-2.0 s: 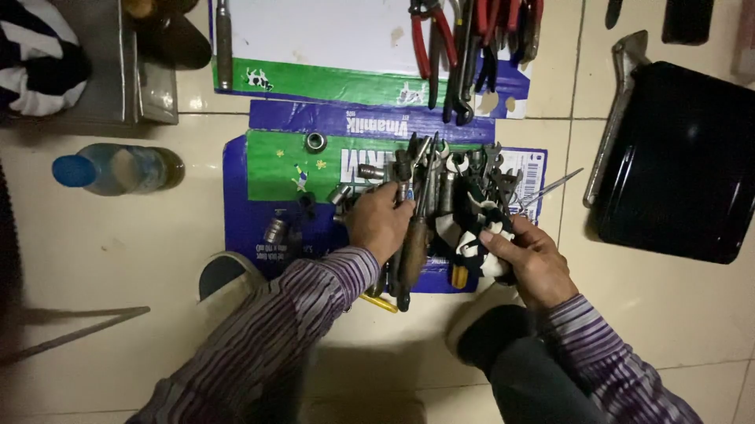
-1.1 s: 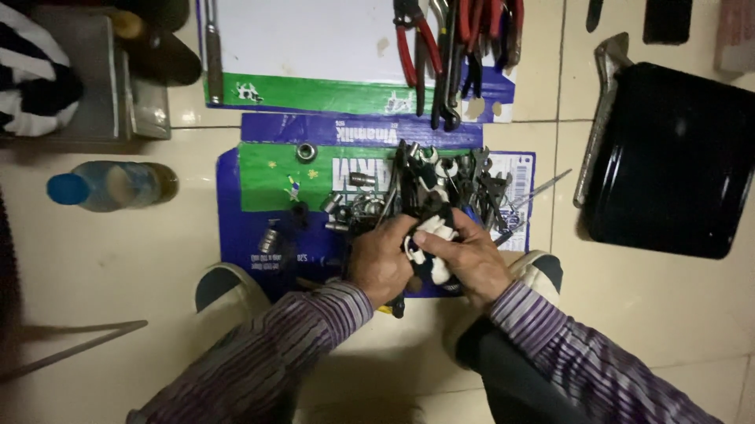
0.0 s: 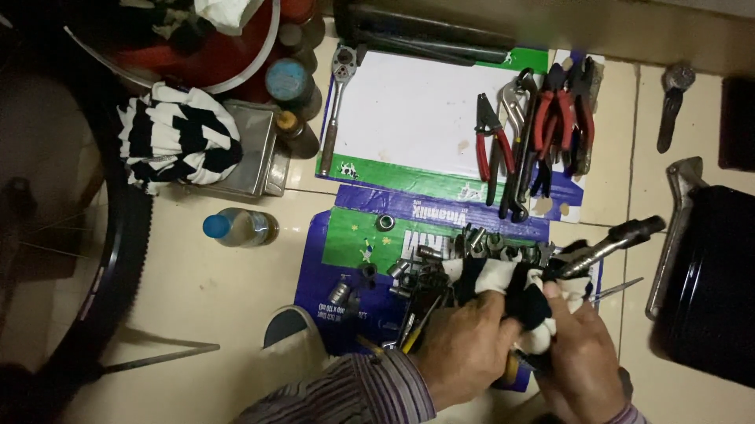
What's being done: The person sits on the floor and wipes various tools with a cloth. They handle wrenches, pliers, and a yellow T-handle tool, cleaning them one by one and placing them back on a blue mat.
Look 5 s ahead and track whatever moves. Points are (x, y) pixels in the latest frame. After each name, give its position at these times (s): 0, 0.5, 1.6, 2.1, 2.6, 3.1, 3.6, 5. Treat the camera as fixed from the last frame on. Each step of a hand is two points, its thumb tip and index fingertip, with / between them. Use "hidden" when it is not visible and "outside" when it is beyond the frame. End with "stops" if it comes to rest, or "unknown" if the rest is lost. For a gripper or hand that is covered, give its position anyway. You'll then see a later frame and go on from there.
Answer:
black and white striped cloth: (521, 294) (572, 271) (561, 285) (568, 275) (522, 298) (521, 302) (504, 319) (458, 314)
metal breaker bar with swivel head: (569, 271) (565, 286) (580, 269) (564, 287) (578, 258) (551, 261) (503, 260) (408, 245)
left hand: (519, 326)/(504, 328) (543, 342)/(535, 330) (522, 310)/(514, 353) (520, 339)/(492, 339) (508, 325)/(509, 305) (517, 366)/(508, 328) (484, 265)/(477, 274) (422, 211)/(412, 271)
right hand: (544, 311)/(549, 283) (610, 267)/(602, 244) (558, 286)/(569, 237) (568, 304)/(574, 261) (537, 299)/(562, 279) (551, 279)/(538, 274) (499, 286)/(488, 296) (430, 353)/(430, 321)

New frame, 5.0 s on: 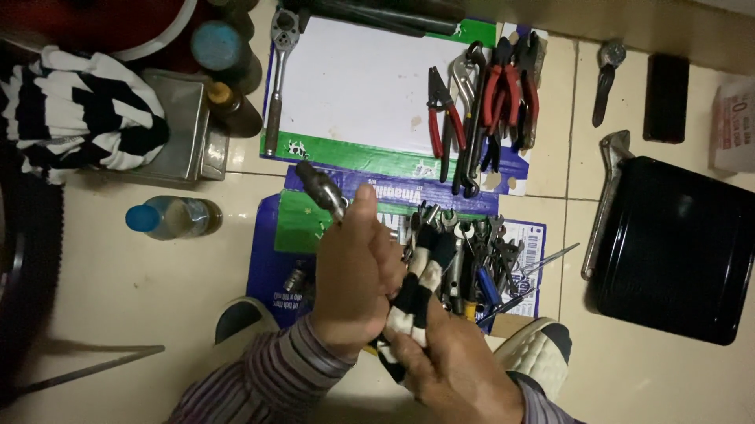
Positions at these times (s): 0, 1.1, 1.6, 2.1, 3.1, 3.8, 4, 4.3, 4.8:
black and white striped cloth: (415, 294) (424, 355) (422, 340) (518, 253) (411, 341) (391, 357) (393, 373) (400, 373) (411, 378)
metal breaker bar with swivel head: (360, 230) (368, 252) (380, 261) (435, 294) (382, 343) (410, 338) hidden hidden hidden
left hand: (373, 192)/(366, 257) (391, 211)/(383, 263) (388, 245)/(410, 241) (422, 322)/(412, 320) (381, 362)/(357, 349) (364, 374)/(375, 371) (360, 369)/(367, 363) (385, 403)/(366, 371) (376, 404)/(374, 355)
right hand: (389, 336)/(388, 304) (402, 360)/(385, 349) (401, 344)/(393, 372) (482, 273)/(466, 263) (418, 383)/(409, 315) (416, 365)/(402, 339) (379, 381)/(410, 360) (411, 388)/(412, 368) (418, 399)/(407, 372)

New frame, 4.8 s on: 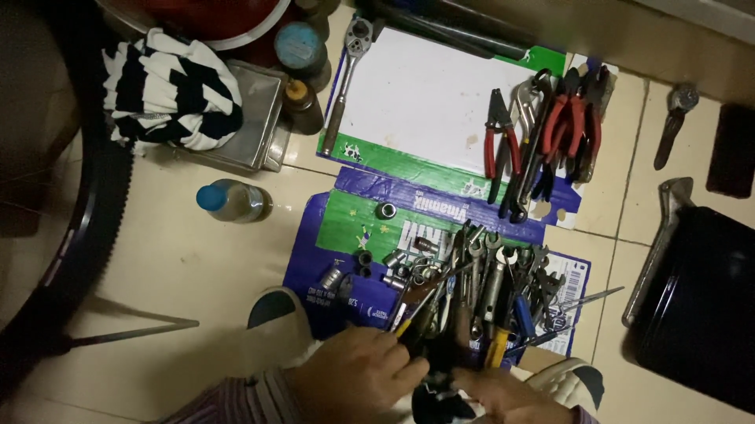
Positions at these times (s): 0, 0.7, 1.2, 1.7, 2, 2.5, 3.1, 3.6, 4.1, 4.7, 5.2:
black and white striped cloth: (439, 395) (429, 398) (549, 259) (501, 324) (556, 303) (554, 347) (557, 348) (552, 346) (547, 347) (551, 352) (569, 334)
metal breaker bar with swivel head: hidden hidden (429, 321) (436, 339) (444, 289) (373, 92) (369, 79) (368, 81) (371, 82) (368, 97) (368, 97)
left hand: (421, 415)/(415, 366) (417, 392)/(404, 380) (397, 355)/(399, 344) (408, 369)/(404, 358) (403, 331)/(390, 337) (369, 133)/(356, 130) (351, 120)/(349, 108) (350, 136)/(344, 125) (362, 136)/(350, 131) (351, 176)/(347, 177) (379, 247)/(374, 256)
right hand: (445, 417)/(433, 388) (429, 365)/(445, 336) (569, 295)/(552, 272) (509, 318)/(507, 338) (581, 303)/(575, 277) (575, 375)/(597, 330) (576, 384)/(597, 335) (572, 377)/(588, 332) (567, 388)/(580, 333) (569, 376)/(584, 331) (571, 350)/(582, 332)

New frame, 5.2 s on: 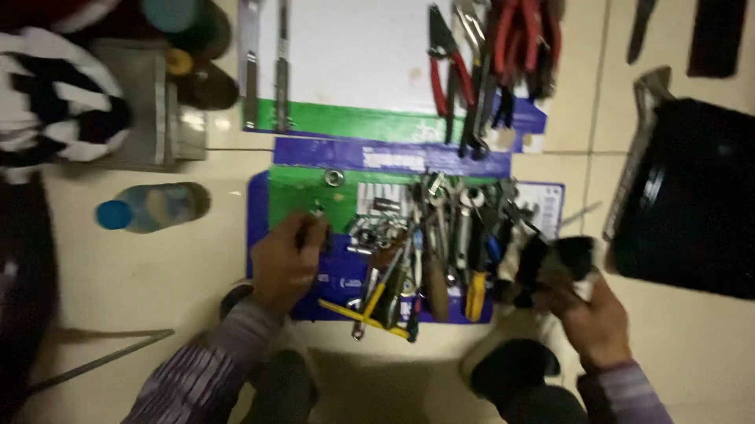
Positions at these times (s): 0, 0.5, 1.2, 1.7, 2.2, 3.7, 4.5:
black and white striped cloth: (545, 271) (512, 272) (544, 272) (540, 283) (533, 285) (526, 279) (532, 282)
long offset ring wrench: (485, 77) (485, 77) (485, 77) (485, 77) (489, 62) (307, 36) (313, 43)
left hand: (321, 226)/(320, 236) (411, 316)/(383, 303) (411, 295)/(387, 288) (495, 157)/(456, 153) (485, 130)/(472, 137) (302, 111)/(295, 113) (315, 104)/(311, 111)
right hand: (547, 287)/(558, 266) (502, 299)/(523, 269) (540, 290)/(558, 270) (540, 311)/(557, 280) (533, 314)/(550, 279) (528, 309)/(540, 277) (529, 309)/(544, 277)

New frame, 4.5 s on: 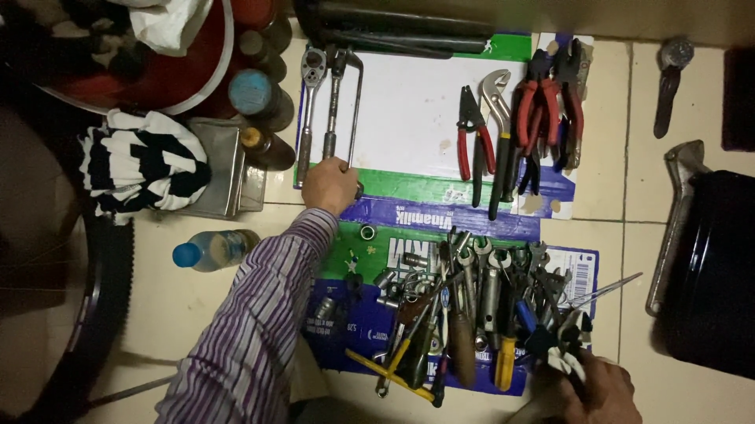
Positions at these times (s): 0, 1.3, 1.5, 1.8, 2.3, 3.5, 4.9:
groove-joint pliers with black and yellow handles: (494, 139) (494, 139) (494, 139) (494, 139) (494, 139) (489, 112) (314, 127)
left hand: (353, 169)/(349, 174) (352, 166)/(335, 175) (359, 169)/(339, 177) (365, 167)/(341, 175) (482, 217)/(459, 217) (510, 136)/(508, 158) (325, 166)/(295, 175)

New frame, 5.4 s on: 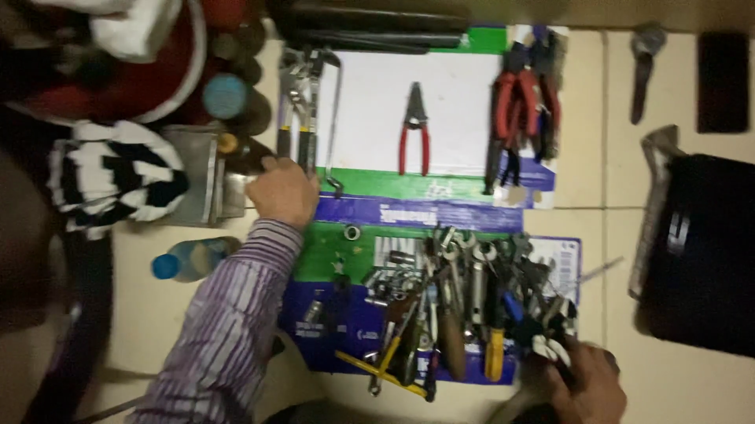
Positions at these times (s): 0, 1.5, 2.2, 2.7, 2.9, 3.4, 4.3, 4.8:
red-handled wire stripper: (414, 127) (366, 128) (352, 140) (353, 136) (355, 139) (348, 133) stops
long dark metal pliers: (492, 141) (492, 141) (492, 141) (492, 141) (492, 141) (492, 141) (497, 129) (525, 136)
left hand: (325, 174)/(288, 170) (389, 165)/(368, 161) (370, 171)/(335, 155) (363, 168)/(339, 158) (366, 172)/(333, 162) (370, 158)/(336, 170) (535, 184)/(492, 158) (545, 176)/(535, 177)

